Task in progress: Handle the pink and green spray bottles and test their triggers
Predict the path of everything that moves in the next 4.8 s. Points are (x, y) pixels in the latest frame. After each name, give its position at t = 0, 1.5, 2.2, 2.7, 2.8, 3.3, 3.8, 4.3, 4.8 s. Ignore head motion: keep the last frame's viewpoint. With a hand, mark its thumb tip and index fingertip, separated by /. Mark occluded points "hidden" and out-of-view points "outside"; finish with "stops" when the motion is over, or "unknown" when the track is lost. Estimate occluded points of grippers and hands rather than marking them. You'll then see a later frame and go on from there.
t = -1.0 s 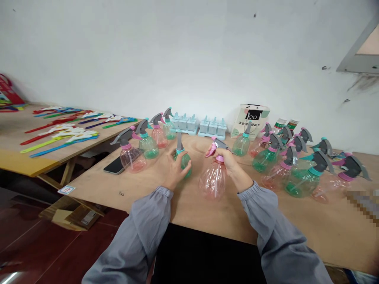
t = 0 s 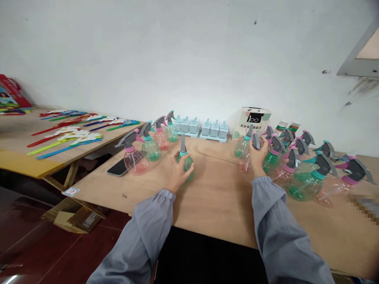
green spray bottle: (185, 163) (213, 175) (217, 175) (216, 175) (216, 174) (214, 171) (213, 173) (229, 172) (254, 173)
pink spray bottle: (135, 157) hidden (183, 159) stops
right hand: (250, 142)/(260, 137) (212, 156)/(206, 150) (222, 154)/(218, 148) (220, 154)/(216, 148) (218, 154)/(213, 148) (218, 153)/(215, 147) (215, 154)/(213, 151) (228, 152)/(228, 151) (254, 156)/(261, 152)

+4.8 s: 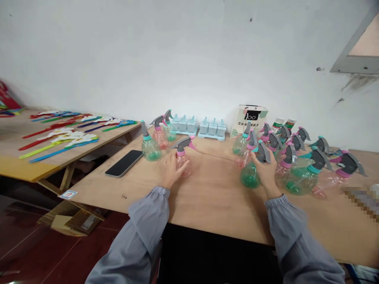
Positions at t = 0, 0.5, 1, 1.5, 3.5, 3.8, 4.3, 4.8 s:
pink spray bottle: (182, 158) (189, 159) (200, 163) (205, 170) (205, 166) (204, 165) (214, 158) (216, 152)
green spray bottle: (150, 145) (150, 145) (150, 145) (150, 145) (177, 158) stops
left hand: (187, 161)/(180, 155) (192, 167)/(187, 152) (195, 172)/(194, 160) (158, 145)/(143, 138) (182, 161)/(172, 151) stops
right hand: (252, 153)/(259, 149) (225, 168)/(232, 157) (190, 152)/(194, 137) (204, 150)/(195, 143) (213, 145)/(210, 142) (211, 145)/(209, 140) (213, 144)/(212, 141) (211, 151)/(218, 144)

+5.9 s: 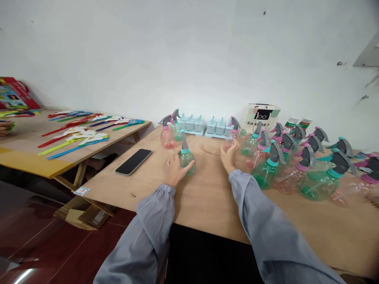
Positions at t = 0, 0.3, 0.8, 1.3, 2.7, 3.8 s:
green spray bottle: (187, 159) (195, 161) (210, 167) (215, 167) hidden (226, 157)
pink spray bottle: (168, 135) (168, 135) (168, 135) (168, 135) (181, 158) (182, 158)
left hand: (192, 161)/(182, 151) (198, 167)/(193, 153) (183, 145)/(176, 138) (175, 140)/(165, 135) (189, 163)/(180, 152) (189, 164)/(180, 152)
right hand: (222, 146)/(232, 138) (194, 155)/(202, 139) (202, 150)/(201, 142) (216, 148)/(208, 143) unknown

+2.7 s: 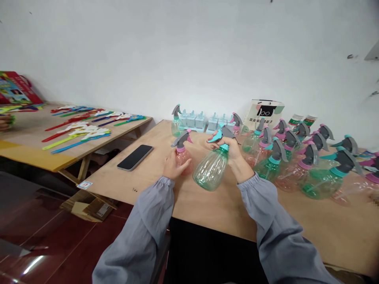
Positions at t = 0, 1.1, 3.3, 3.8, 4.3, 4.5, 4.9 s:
green spray bottle: hidden (227, 154) (237, 146) stops
pink spray bottle: (182, 154) (182, 154) (215, 153) (208, 168) (206, 171) (208, 168) (209, 167)
green spray bottle: (176, 124) (176, 124) (183, 128) (182, 154) stops
left hand: (190, 159)/(181, 148) (190, 160)/(181, 148) (184, 126)/(185, 123) (188, 157)/(188, 148) stops

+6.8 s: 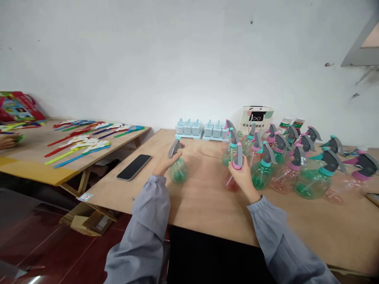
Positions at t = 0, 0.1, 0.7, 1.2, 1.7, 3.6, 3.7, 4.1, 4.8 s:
pink spray bottle: (234, 174) (236, 173) (234, 172) (234, 172) (233, 172) (221, 174) (221, 174) (209, 173) (196, 175)
green spray bottle: (178, 165) (179, 168) (188, 177) (189, 171) (185, 174) hidden (174, 134) stops
right hand: (229, 162)/(236, 154) (230, 163)/(236, 155) (230, 161)/(236, 154) (230, 161)/(236, 154) (230, 161)/(236, 155) (214, 186)/(225, 165) (213, 186)/(224, 165) (200, 189)/(212, 166) (227, 150)/(237, 142)

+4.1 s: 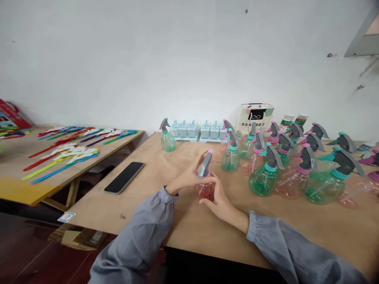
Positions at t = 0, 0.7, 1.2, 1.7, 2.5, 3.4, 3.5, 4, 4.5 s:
green spray bottle: (231, 155) (231, 153) (226, 177) (225, 177) stops
pink spray bottle: (206, 182) (191, 187) (191, 188) (191, 184) (187, 182) (169, 179) (161, 176) (154, 163) (156, 150)
left hand: (213, 180)/(210, 151) (190, 166)/(194, 161) (188, 167)/(195, 157) (184, 167)/(186, 162) (178, 165)/(178, 162) (170, 162)/(169, 153) (165, 159)/(163, 153) (161, 157)/(153, 158) (165, 146)/(151, 140)
right hand: (198, 201)/(210, 173) (225, 153)/(237, 145) (221, 174)/(227, 167) (220, 175)/(225, 168) (218, 176)/(223, 166) (218, 177)/(223, 166) (218, 177)/(223, 166) (217, 177)/(223, 166) (218, 180)/(221, 170)

